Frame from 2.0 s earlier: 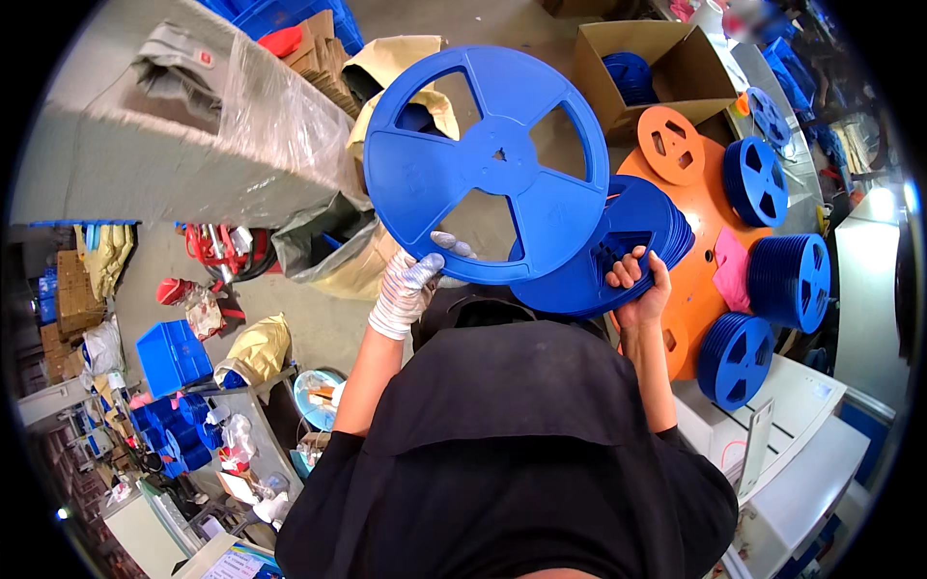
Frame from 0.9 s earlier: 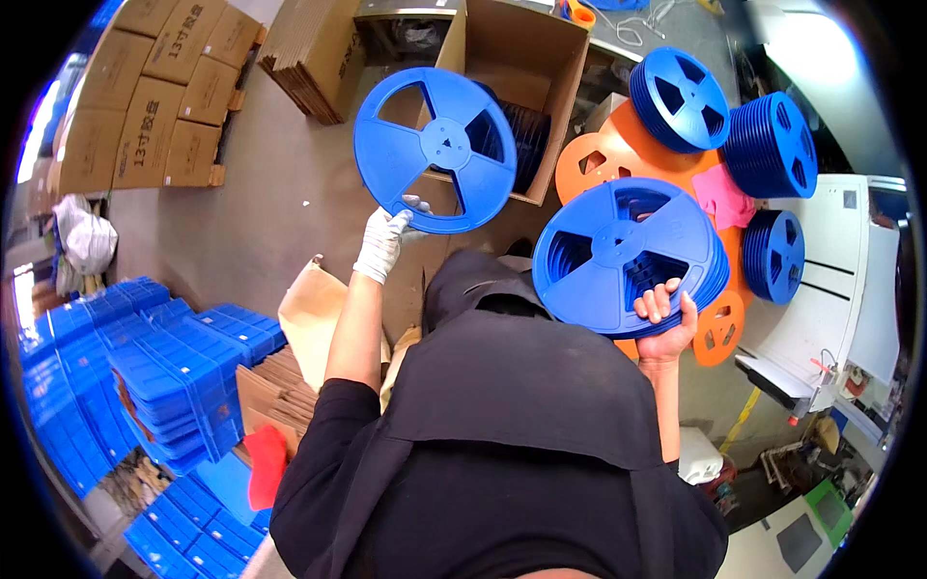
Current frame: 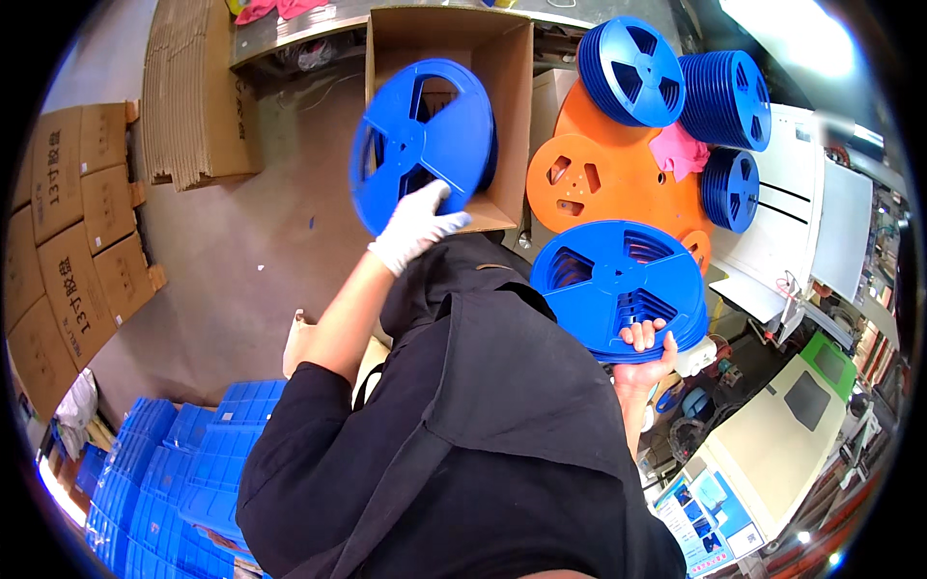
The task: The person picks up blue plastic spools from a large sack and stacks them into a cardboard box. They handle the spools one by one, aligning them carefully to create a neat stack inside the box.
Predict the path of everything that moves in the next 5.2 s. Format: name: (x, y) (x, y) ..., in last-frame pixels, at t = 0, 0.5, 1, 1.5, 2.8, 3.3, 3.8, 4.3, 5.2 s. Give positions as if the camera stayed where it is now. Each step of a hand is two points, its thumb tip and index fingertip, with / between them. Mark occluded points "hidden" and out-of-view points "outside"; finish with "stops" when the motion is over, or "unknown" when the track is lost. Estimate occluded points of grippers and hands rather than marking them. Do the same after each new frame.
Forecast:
blue plastic spool: (417, 145) (444, 143) (458, 146) (455, 144) hidden hidden hidden hidden hidden
stack of blue plastic spools: (618, 284) (619, 285) (620, 288) (620, 284) (638, 244) (664, 290) (629, 282) (609, 282) (641, 255)
blue plastic spool: hidden hidden hidden hidden (644, 240) (581, 172) (559, 173) (405, 139) hidden
left hand: (463, 221)/(451, 200) (487, 237)/(477, 221) (494, 239)/(486, 226) (479, 205)/(467, 192) (512, 247)/(554, 238) (490, 229)/(498, 211) (473, 231)/(481, 211) (386, 193)/(385, 177) (523, 250)/(562, 247)
right hand: (670, 333)/(662, 324) (670, 334)/(661, 324) (672, 338)/(664, 328) (668, 329)/(660, 313) (719, 353)/(699, 333) (704, 319)/(684, 292) (687, 317)/(667, 294) (672, 323)/(655, 304) (709, 361)/(693, 337)

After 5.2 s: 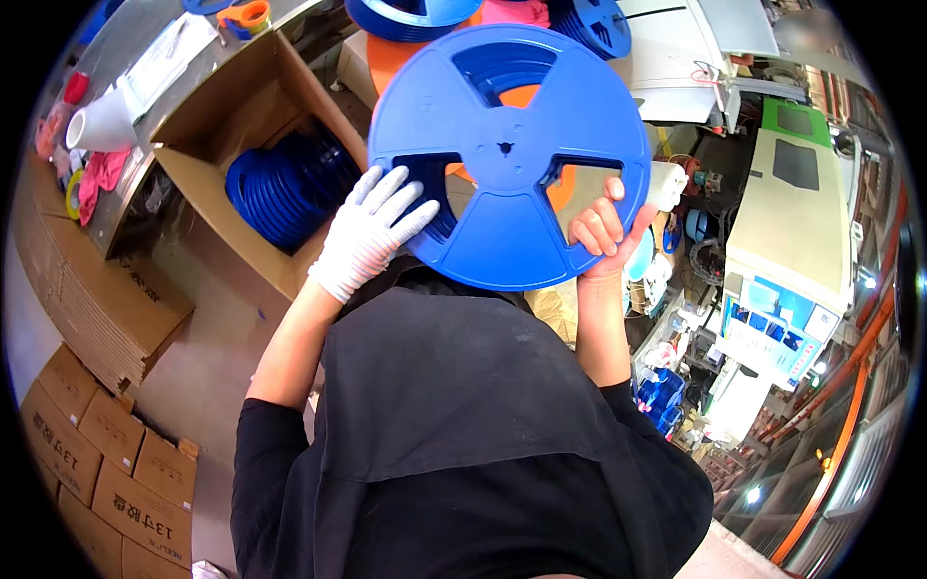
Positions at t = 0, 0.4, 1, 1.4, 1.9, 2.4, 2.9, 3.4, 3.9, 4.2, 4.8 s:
stack of blue plastic spools: (505, 153) (554, 161) (528, 187) (512, 194) (512, 196) (520, 205) (522, 205) (512, 200) (512, 196) (512, 200) (521, 207)
blue plastic spool: (505, 149) (416, 116) (366, 144) (318, 178) (325, 188) (335, 180) (318, 175) (317, 170) (317, 183) (306, 185) (287, 183)
left hand: (397, 232)/(426, 204) (367, 231)/(368, 208) (328, 251)/(330, 229) (401, 272)/(385, 233) (405, 275)/(396, 242) (410, 270)/(406, 236) (296, 239)/(299, 220) (279, 268)/(279, 244) (275, 284)/(274, 259) (272, 273)/(270, 253) (281, 214)/(280, 206)
right hand: (657, 208)/(620, 195) (637, 163)/(582, 139) (614, 176)/(568, 159) (599, 179)/(566, 169) (599, 187)/(567, 176) (601, 200)/(572, 188) (602, 202)/(573, 189) (593, 191)/(563, 180) (588, 189)/(559, 178) (588, 194)/(561, 184) (592, 212)/(568, 198)

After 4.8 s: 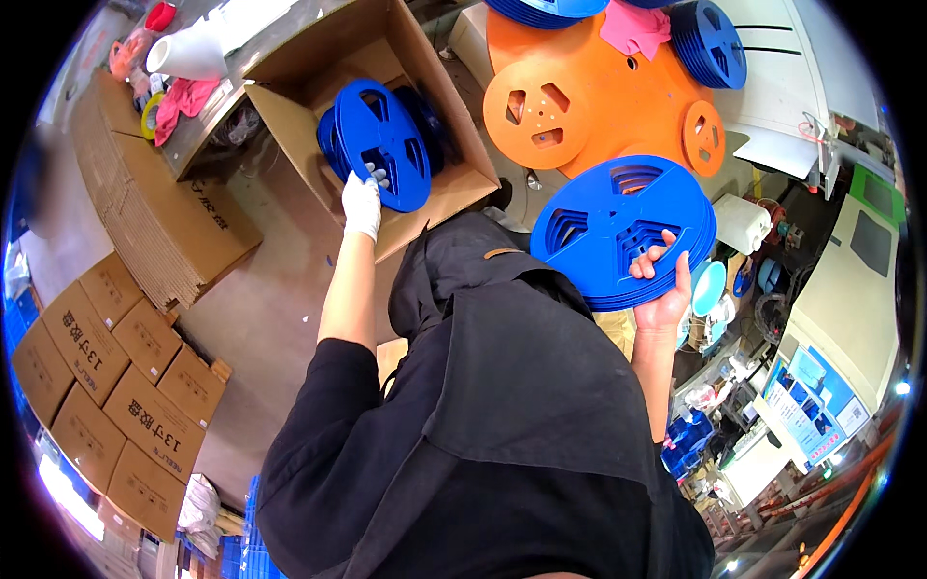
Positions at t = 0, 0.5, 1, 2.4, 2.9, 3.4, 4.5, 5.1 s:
stack of blue plastic spools: (621, 227) (640, 190) (618, 169) (634, 221) (621, 202) (615, 209) (595, 150) (609, 154)
blue plastic spool: (384, 142) (365, 144) hidden hidden hidden hidden hidden hidden
blue plastic spool: hidden (640, 184) (621, 166) (493, 126) (464, 132) (374, 133) hidden hidden
left hand: (372, 172)/(372, 163) (417, 175)/(398, 136) (477, 210)/(518, 198) (419, 243)/(419, 212) (414, 237)/(412, 209) (380, 193)/(374, 173) (453, 190)/(443, 157) (457, 197)/(480, 179)
right hand: (688, 252)/(669, 231) (742, 280)/(714, 246) (753, 260)/(726, 237) (699, 212)/(669, 201) (681, 213)/(660, 198) (677, 229)/(658, 215) (707, 220)/(695, 193) (737, 195)/(686, 150)

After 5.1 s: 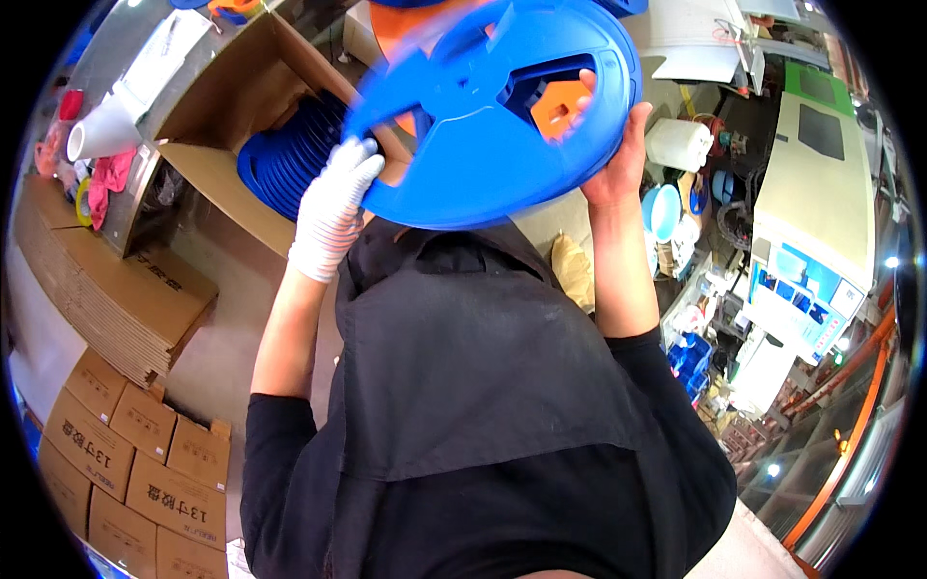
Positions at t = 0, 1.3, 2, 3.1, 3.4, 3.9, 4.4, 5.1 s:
stack of blue plastic spools: (507, 101) (554, 92) (511, 99) (413, 106) (384, 117) (330, 180) (333, 128) (275, 144)
blue plastic spool: (478, 104) (255, 149) (303, 83) (379, 147) (360, 151) hidden hidden hidden
left hand: (370, 187)/(386, 163) (323, 202)/(307, 179) (396, 187)/(390, 148) (320, 187)/(325, 168) (335, 186)/(341, 167) (266, 166)/(296, 162) (263, 156)/(240, 160) (348, 179)/(336, 188)
right hand: (651, 102)/(585, 74) (673, 162)/(644, 127) (656, 130)/(614, 103) (632, 136)/(601, 122) (432, 184)/(417, 152) (361, 173)/(364, 163) (385, 137)/(390, 134) (286, 138)/(289, 141)

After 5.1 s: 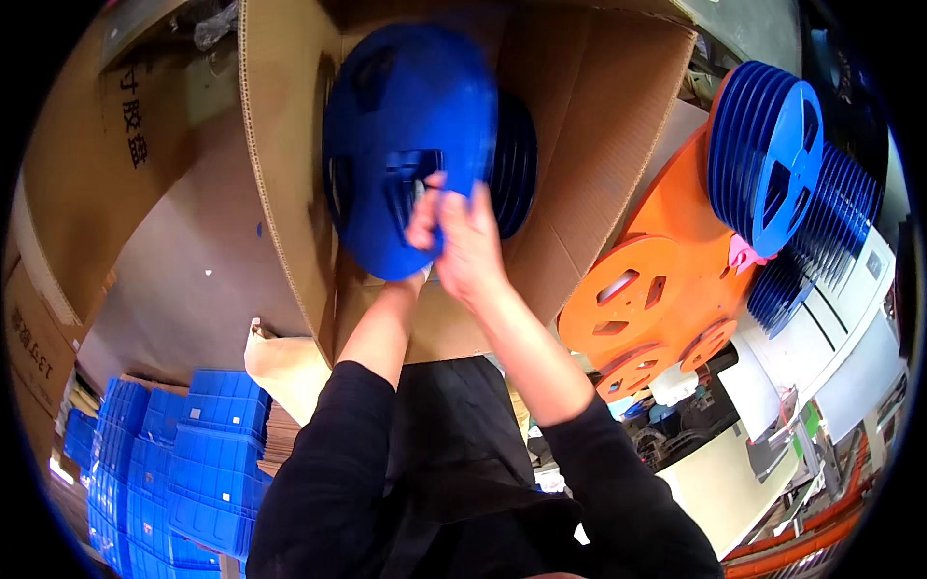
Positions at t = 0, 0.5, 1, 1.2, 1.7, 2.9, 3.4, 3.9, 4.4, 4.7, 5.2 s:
stack of blue plastic spools: (410, 148) (336, 164) (336, 164) (336, 164) (336, 164) hidden hidden hidden hidden hidden hidden
stack of blue plastic spools: (766, 158) (766, 158) (758, 142) (753, 156) (762, 425) (678, 535) (658, 512) (672, 526) (679, 559) (674, 571) (671, 542)
blue plastic spool: hidden hidden hidden hidden (769, 421) (689, 525) (687, 539) outside outside outside (655, 554)
blue plastic spool: hidden hidden hidden hidden hidden hidden hidden (677, 519) (686, 555) (678, 576) (676, 561)
left hand: (427, 217)/(403, 205) (405, 285)/(393, 260) (364, 349)/(354, 330) (410, 357)/(397, 335) (443, 328)/(432, 279) (523, 561)/(573, 567) outside/(545, 567) outside (545, 555)/outside (550, 556)/(573, 578) (531, 557)/(558, 562)
right hand: (445, 190)/(437, 180) (585, 253)/(590, 228) (669, 141)/(684, 131) (667, 165)/(684, 146) (774, 481)/(768, 469) (721, 554)/(717, 537) (691, 527)/(681, 518) (680, 568)/(676, 555) outside outside (729, 565)/(727, 546)

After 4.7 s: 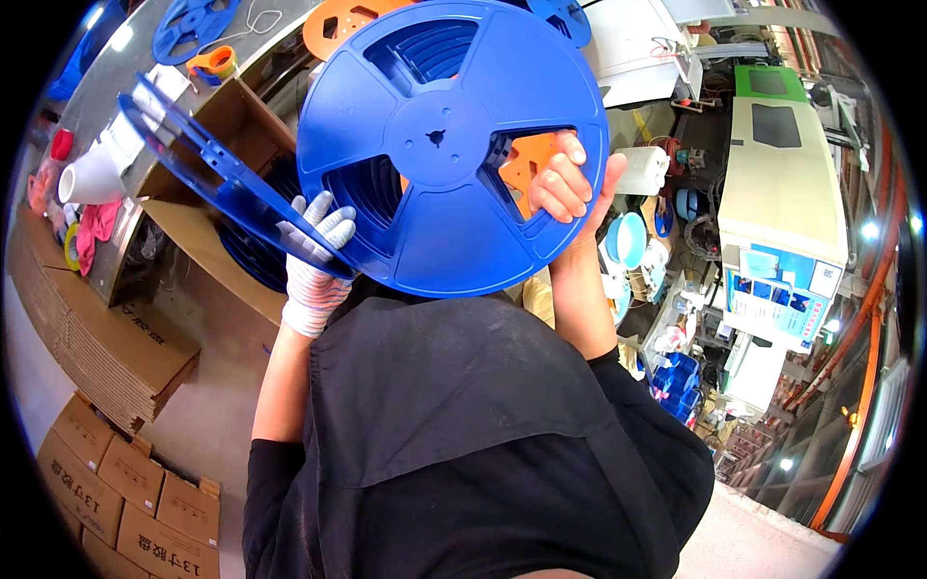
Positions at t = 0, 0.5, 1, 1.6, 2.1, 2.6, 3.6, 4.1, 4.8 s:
stack of blue plastic spools: (448, 146) (458, 152) (487, 170) (493, 167) (493, 158) (495, 136) (453, 149) (499, 154) (482, 188)
blue plastic spool: (232, 174) (277, 153) (302, 199) (292, 201) (285, 199) (239, 199) (278, 152) (312, 210) (281, 217)
blue plastic spool: (440, 140) (435, 143) (317, 170) (313, 184) (305, 183) (248, 178) (309, 143) hidden hidden
blue plastic spool: hidden hidden hidden hidden hidden (488, 127) (429, 136) (339, 189) (299, 193)
left hand: (364, 243)/(352, 224) (351, 254)/(345, 231) (252, 274)/(251, 245) (232, 301)/(232, 269) (225, 297)/(223, 268) (233, 287)/(225, 254) (349, 255)/(351, 223) (265, 269)/(273, 241) (236, 304)/(232, 274)
right hand: (629, 157)/(583, 158) (576, 89)/(520, 91) (550, 142)/(523, 145) (537, 164)/(526, 153) (562, 175)/(546, 158) (590, 175)/(572, 150) (585, 125)/(544, 109) (539, 132)/(511, 130) (539, 159)/(511, 157)

